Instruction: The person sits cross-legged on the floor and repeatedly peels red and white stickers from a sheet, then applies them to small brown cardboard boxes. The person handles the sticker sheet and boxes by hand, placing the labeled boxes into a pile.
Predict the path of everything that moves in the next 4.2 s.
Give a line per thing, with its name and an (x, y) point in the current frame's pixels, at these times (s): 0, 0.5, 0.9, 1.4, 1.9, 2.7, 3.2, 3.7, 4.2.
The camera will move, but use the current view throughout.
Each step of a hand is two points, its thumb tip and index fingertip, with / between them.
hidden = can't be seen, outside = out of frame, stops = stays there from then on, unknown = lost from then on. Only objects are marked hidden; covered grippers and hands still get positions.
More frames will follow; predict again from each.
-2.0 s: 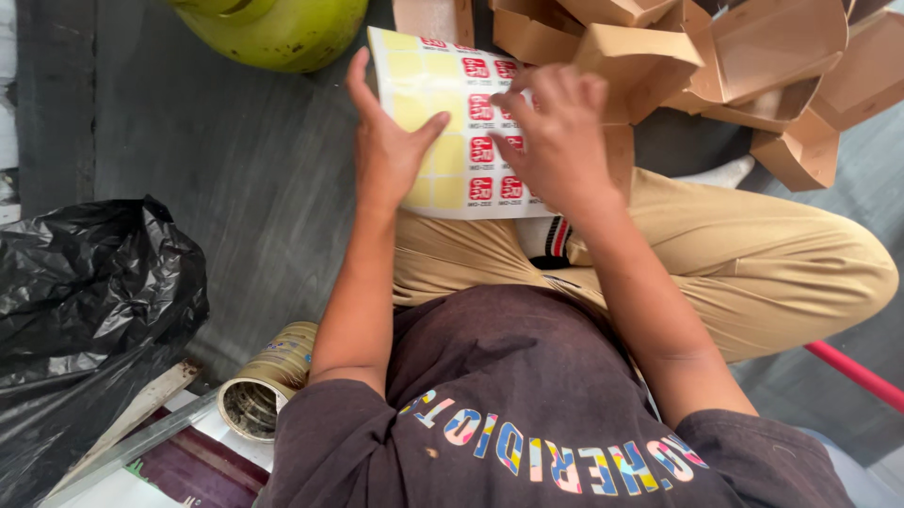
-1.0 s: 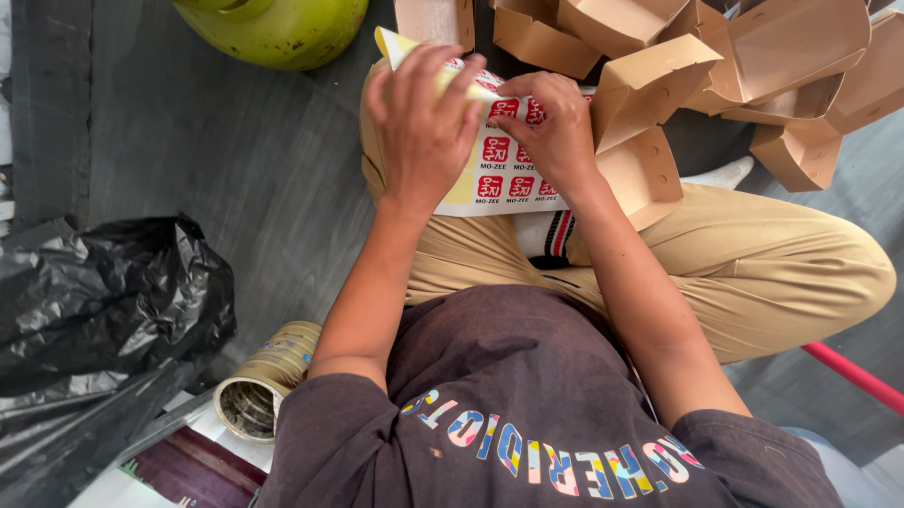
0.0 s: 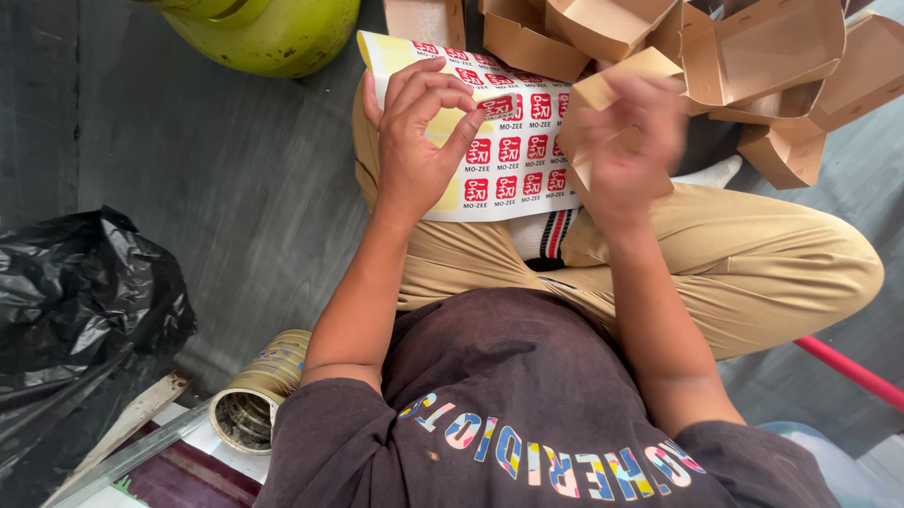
small brown clamshell box: (621, 113) (627, 121) (696, 108) (715, 110) (728, 116) (739, 102) (786, 73) (728, 118) (689, 154)
small brown clamshell box: (534, 42) (534, 42) (534, 42) (534, 42) (534, 42) (534, 42) (534, 42) (540, 49) (591, 82)
red and white logo sticker: (496, 107) (536, 101) (652, 133) (672, 145) (671, 149) (701, 127) (734, 85) hidden hidden
left hand: (483, 116)/(470, 116) (513, 114)/(516, 109) (610, 146)/(612, 149) (642, 146)/(632, 148) (665, 152)/(630, 143) (697, 265)/(717, 113) (674, 239)/(699, 137) (541, 66)/(518, 50) outside
right hand: (589, 112)/(620, 80) (647, 108)/(641, 93) (679, 216)/(702, 168) (680, 223)/(714, 168) (674, 230)/(677, 216) (695, 208)/(717, 121) (731, 151)/(757, 109) (688, 124)/(790, 85) (712, 140)/(744, 88)

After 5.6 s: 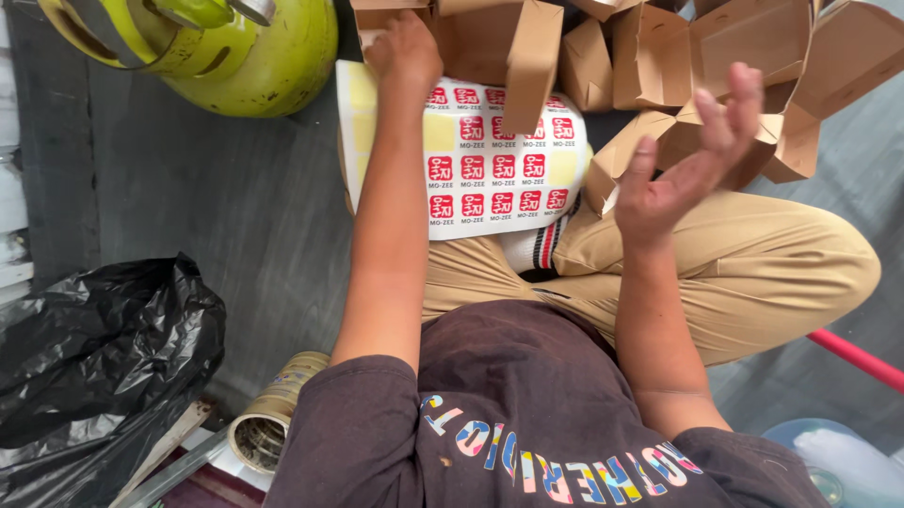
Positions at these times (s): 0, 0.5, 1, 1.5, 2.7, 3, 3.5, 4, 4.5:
yellow sheet of red and white stickers: (459, 152) (459, 152) (459, 152) (459, 152) (467, 153) (460, 155) (463, 170) (465, 159) (468, 168)
small brown clamshell box: (391, 21) (397, 2) (611, 71) (685, 142) (633, 141) (528, 137) stops
red and white logo sticker: (441, 172) (441, 172) (441, 172) (441, 172) (441, 172) (468, 163) (512, 201) (521, 187) (497, 188)
red and white logo sticker: (441, 209) (441, 209) (441, 209) (441, 209) (441, 209) (469, 204) (516, 245) (518, 228) (494, 229)
left hand: (425, 46)/(413, 26) (422, 23)/(423, 25) (524, 104)/(526, 75) (551, 145)/(562, 128) (435, 152)/(388, 93) (422, 166)/(348, 106) (441, 198)/(455, 170) (444, 194)/(459, 167) (356, 206)/(436, 170)
right hand: (656, 135)/(709, 95) (684, 132)/(739, 97) (697, 160)/(726, 89) (728, 162)/(746, 110) (635, 160)/(701, 115) (534, 184)/(560, 160) (502, 209)/(520, 158) (492, 196)/(502, 164) (491, 200)/(501, 155)

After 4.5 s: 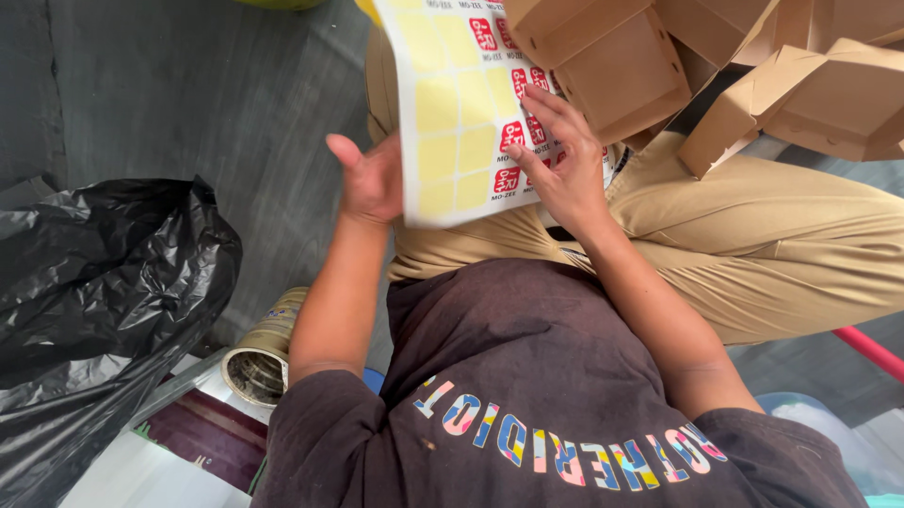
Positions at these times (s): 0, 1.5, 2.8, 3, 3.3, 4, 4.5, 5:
yellow sheet of red and white stickers: (487, 110) (484, 105) (462, 94) stops
small brown clamshell box: (600, 59) (600, 59) (668, 58) (669, 58) (671, 61) (687, 61) (788, 50) (799, 37)
red and white logo sticker: (513, 138) (523, 162) (625, 74) (629, 77) (625, 80) (657, 78) (751, 32) hidden
red and white logo sticker: (506, 183) (532, 182) hidden hidden hidden (496, 177) stops
left hand: (355, 144)/(446, 111) (520, 174)/(511, 160) (616, 81)/(606, 71) (620, 87)/(605, 79) (637, 94)/(596, 87) (656, 276)/(706, 125) (630, 183)/(650, 94) outside
right hand: (507, 151)/(525, 99) (551, 164)/(549, 143) (713, 151)/(725, 60) (708, 158)/(714, 71) (701, 172)/(717, 86) (743, 160)/(713, 81) (800, 119)/(845, 68) (701, 54)/(746, 16)

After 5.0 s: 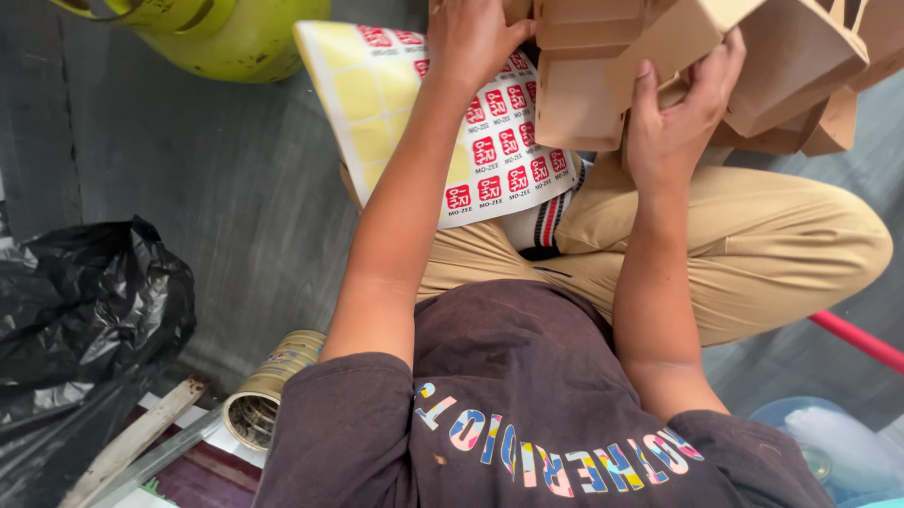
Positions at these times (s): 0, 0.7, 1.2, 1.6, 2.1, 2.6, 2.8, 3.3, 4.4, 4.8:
yellow sheet of red and white stickers: (441, 127) (441, 127) (441, 127) (441, 127) (441, 127) (441, 127) (453, 145) (454, 146) (444, 117) (443, 116)
small brown clamshell box: (582, 73) (583, 81) (672, 98) (605, 118) (557, 108) (615, 104) (619, 95) stops
red and white logo sticker: (458, 200) (458, 200) (458, 200) (458, 200) (458, 200) (458, 200) (466, 211) (459, 189) (451, 164) (460, 179)
left hand: (529, 25)/(499, 5) (534, 79)/(542, 65) (532, 71)/(515, 16) (519, 60)/(521, 15) (506, 47)/(511, 56) (463, 180)/(438, 130) (445, 217)/(362, 177) (474, 227)/(466, 204) (447, 192)/(449, 179) (433, 213)/(428, 197)
right hand: (653, 76)/(688, 40) (559, 166)/(574, 132) (790, 170)/(755, 128) (683, 192)/(665, 108) (612, 153)/(642, 37) (568, 144)/(603, 110) (494, 221)/(492, 180) (477, 220)/(471, 178) (477, 181)/(474, 175) (463, 200)/(466, 191)

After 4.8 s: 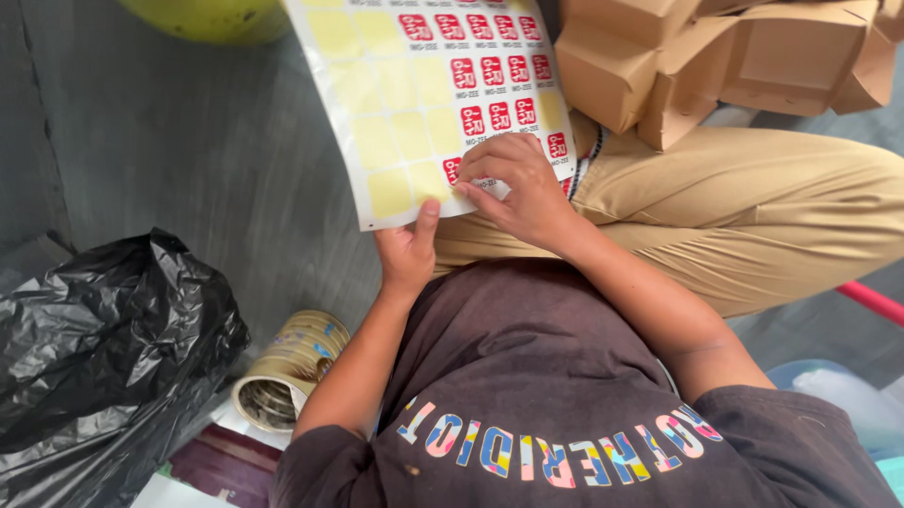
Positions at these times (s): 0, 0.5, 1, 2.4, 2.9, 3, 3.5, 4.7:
yellow sheet of red and white stickers: (435, 99) (458, 84) (441, 109) stops
small brown clamshell box: (621, 56) (621, 56) (621, 56) outside outside outside outside outside
red and white logo sticker: (456, 175) (504, 156) (602, 51) hidden hidden hidden hidden hidden
left hand: (433, 202)/(427, 184) (508, 218)/(479, 211) (533, 16)/(532, 34) unknown
right hand: (463, 188)/(465, 178) (497, 145)/(495, 144) (552, 87)/(579, 59) outside outside outside outside outside

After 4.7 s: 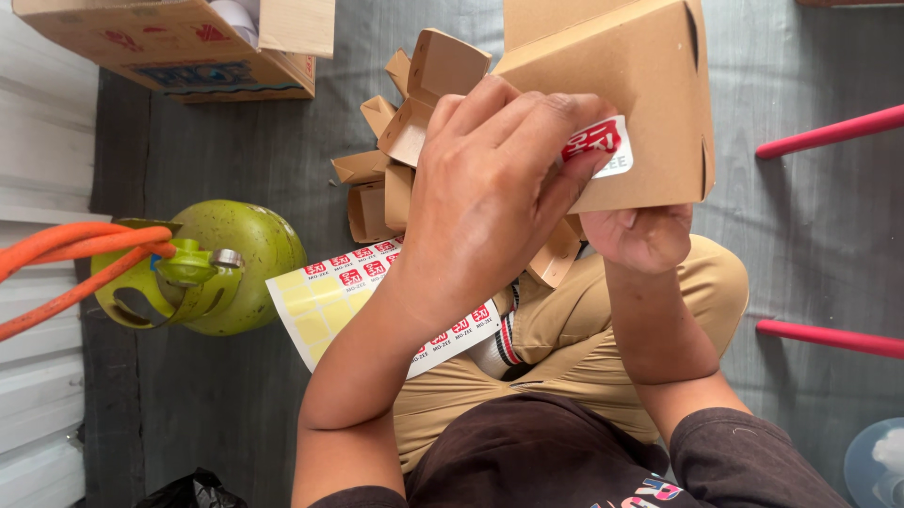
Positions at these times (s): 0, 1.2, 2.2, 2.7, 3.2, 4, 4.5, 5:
yellow sheet of red and white stickers: (379, 310) (379, 310) (431, 291) (390, 280) (318, 168) (217, 11) outside (121, 0)
small brown clamshell box: (614, 106) (531, 110) (505, 167) (522, 149) (516, 182) (515, 167) (494, 164) (491, 155)
red and white logo sticker: (596, 148) (550, 119) hidden hidden hidden hidden hidden hidden
left hand: (604, 152)/(599, 106) (571, 226)/(516, 115) (431, 268)/(392, 236) (386, 274)/(372, 249) unknown
right hand: (632, 216)/(633, 205) (626, 192)/(581, 105) (501, 201)/(508, 175) (514, 192)/(511, 171) (504, 192)/(507, 179) (498, 148)/(493, 150) (490, 126)/(488, 129) (494, 119)/(498, 125)

